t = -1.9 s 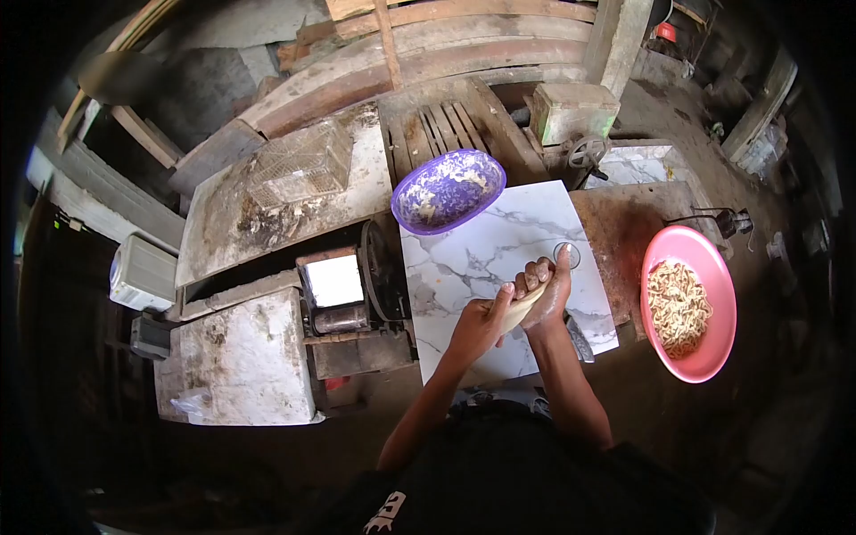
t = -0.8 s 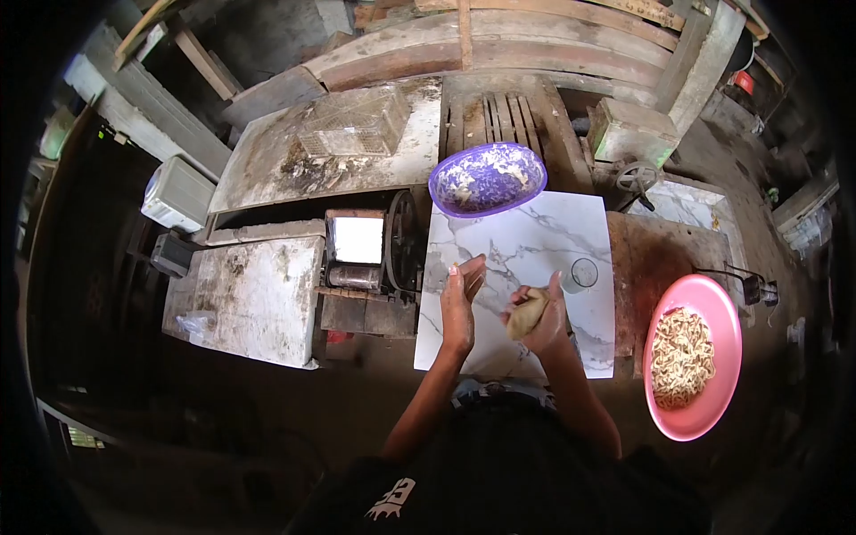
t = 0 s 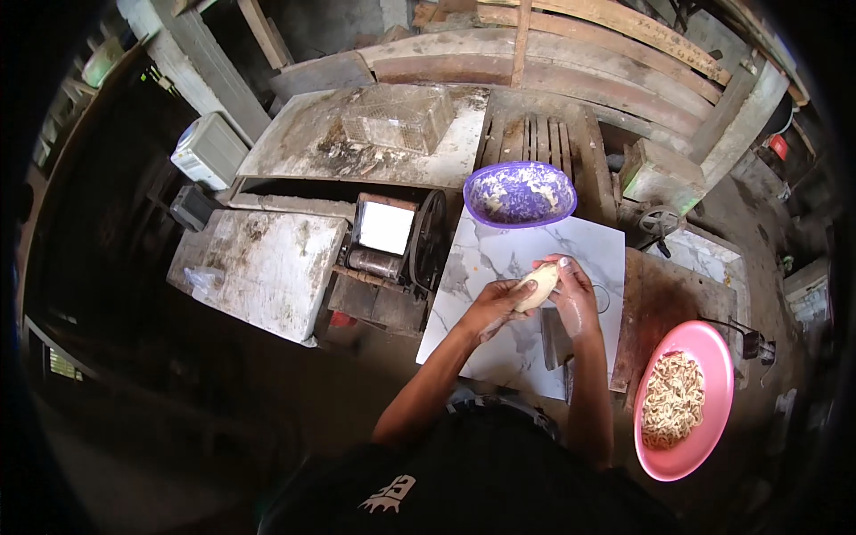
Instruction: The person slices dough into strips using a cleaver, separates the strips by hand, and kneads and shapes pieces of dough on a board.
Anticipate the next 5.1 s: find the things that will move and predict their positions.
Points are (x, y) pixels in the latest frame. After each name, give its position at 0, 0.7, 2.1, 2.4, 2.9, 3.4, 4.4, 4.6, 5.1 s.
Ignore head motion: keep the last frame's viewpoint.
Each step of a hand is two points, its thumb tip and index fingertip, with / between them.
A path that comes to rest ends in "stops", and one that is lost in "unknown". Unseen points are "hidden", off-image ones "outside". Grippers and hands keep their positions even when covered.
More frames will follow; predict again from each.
larger pale dough piece: (536, 286) (528, 290) (505, 303) (495, 328) (392, 272) (462, 287) (492, 326) (502, 328) (535, 326)
smaller pale dough piece: hidden hidden hidden hidden (606, 323) (573, 290) (548, 273) (547, 281) (547, 281)
left hand: (529, 281)/(538, 289) (529, 298)/(532, 287) (517, 315)/(518, 307) (500, 329)/(505, 326) (400, 258)/(408, 255) (453, 264)/(465, 274) (487, 301)/(502, 307) (480, 304)/(504, 312) (480, 344)/(484, 345)
right hand: (568, 261)/(547, 259) (535, 300)/(534, 287) (506, 287)/(521, 306) (500, 317)/(508, 330) (609, 302)/(594, 315) (586, 270)/(569, 271) (531, 292)/(538, 270) (515, 298)/(520, 283) (563, 301)/(544, 317)

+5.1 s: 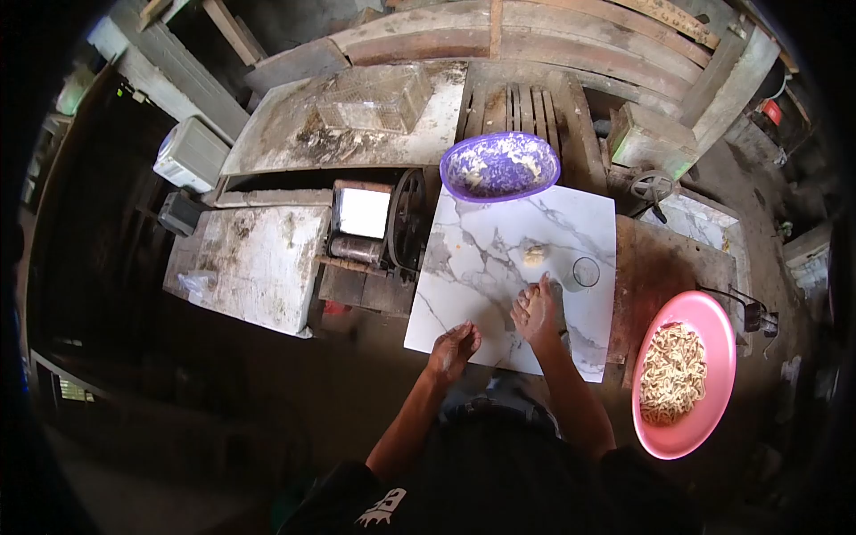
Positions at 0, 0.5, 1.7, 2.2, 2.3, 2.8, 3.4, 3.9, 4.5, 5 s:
larger pale dough piece: (522, 304) (494, 296) (491, 303) (493, 312) (497, 315) (497, 308) (497, 300) (492, 295) (501, 298) (501, 307)
left hand: (465, 325)/(469, 326) (453, 319)/(455, 333) (497, 309)/(495, 268) (485, 291)/(486, 277) (487, 302)/(487, 283) (493, 342)/(497, 309) (476, 294)/(482, 280) (486, 334)/(489, 295) (493, 318)/(498, 297) (493, 332)/(498, 307)
right hand: (549, 276)/(530, 294) (523, 322)/(529, 301) (516, 325)/(526, 303) (490, 315)/(500, 299) (501, 316)/(502, 299) (500, 338)/(502, 308) (512, 309)/(507, 286) (487, 323)/(493, 291) (502, 324)/(501, 300) (499, 338)/(503, 309)

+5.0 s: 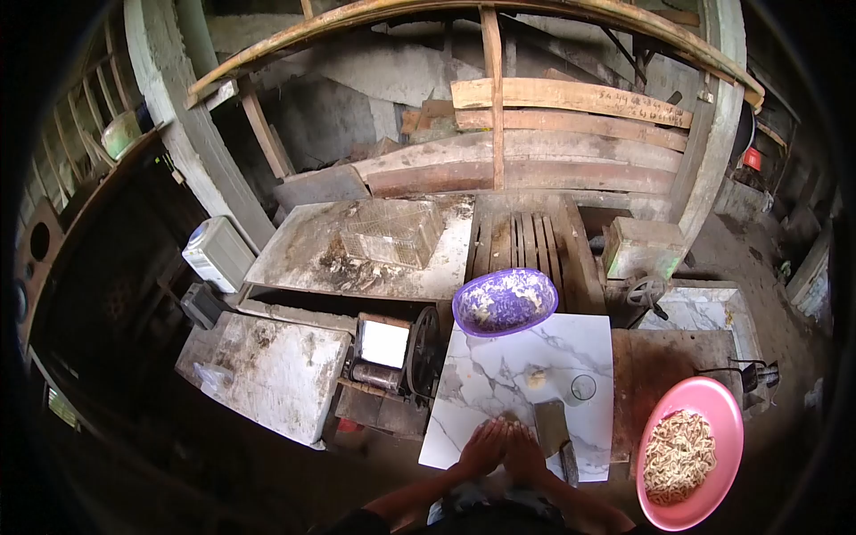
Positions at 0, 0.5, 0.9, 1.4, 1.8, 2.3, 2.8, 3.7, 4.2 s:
left hand: (502, 448)/(506, 426) (501, 428)/(506, 412) (493, 432)/(497, 413) (493, 455)/(495, 429) (500, 461)/(496, 432) (497, 464)/(494, 434) (499, 463)/(492, 431) (501, 458)/(501, 429) (507, 463)/(494, 433)
right hand: (507, 452)/(510, 428) (509, 429)/(508, 418) (501, 443)/(501, 424) (497, 449)/(501, 425) (515, 424)/(515, 413) (506, 416)/(503, 408) (491, 429)/(500, 410) (501, 436)/(503, 418) (547, 420)/(546, 429)

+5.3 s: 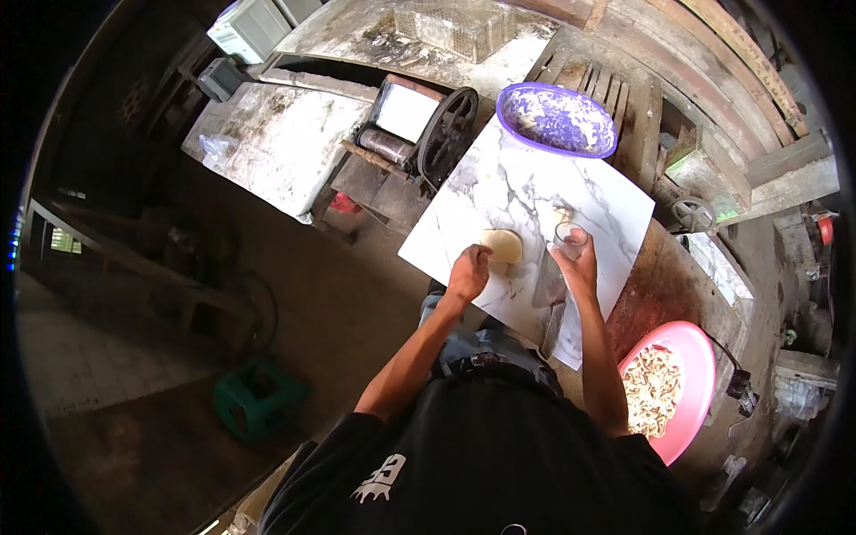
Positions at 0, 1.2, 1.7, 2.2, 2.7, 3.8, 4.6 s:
larger pale dough piece: (500, 246) (490, 248) (499, 247) (483, 238) (483, 238) (499, 245) (496, 238)
clear drinking glass: (567, 239) (491, 223) (502, 199) (495, 225) (483, 225) (528, 231) (524, 229)
left hand: (484, 252)/(487, 250) (503, 304)/(495, 267) (495, 307)/(491, 265) (468, 300)/(472, 268) (468, 312)/(451, 309) (481, 290)/(492, 248) (482, 282)/(488, 245)
right hand: (550, 246)/(571, 231) (484, 224)/(491, 220) (493, 196)/(499, 197) (487, 227)/(493, 223) (479, 229)/(484, 228) (512, 226)/(541, 232) (514, 224)/(534, 222)

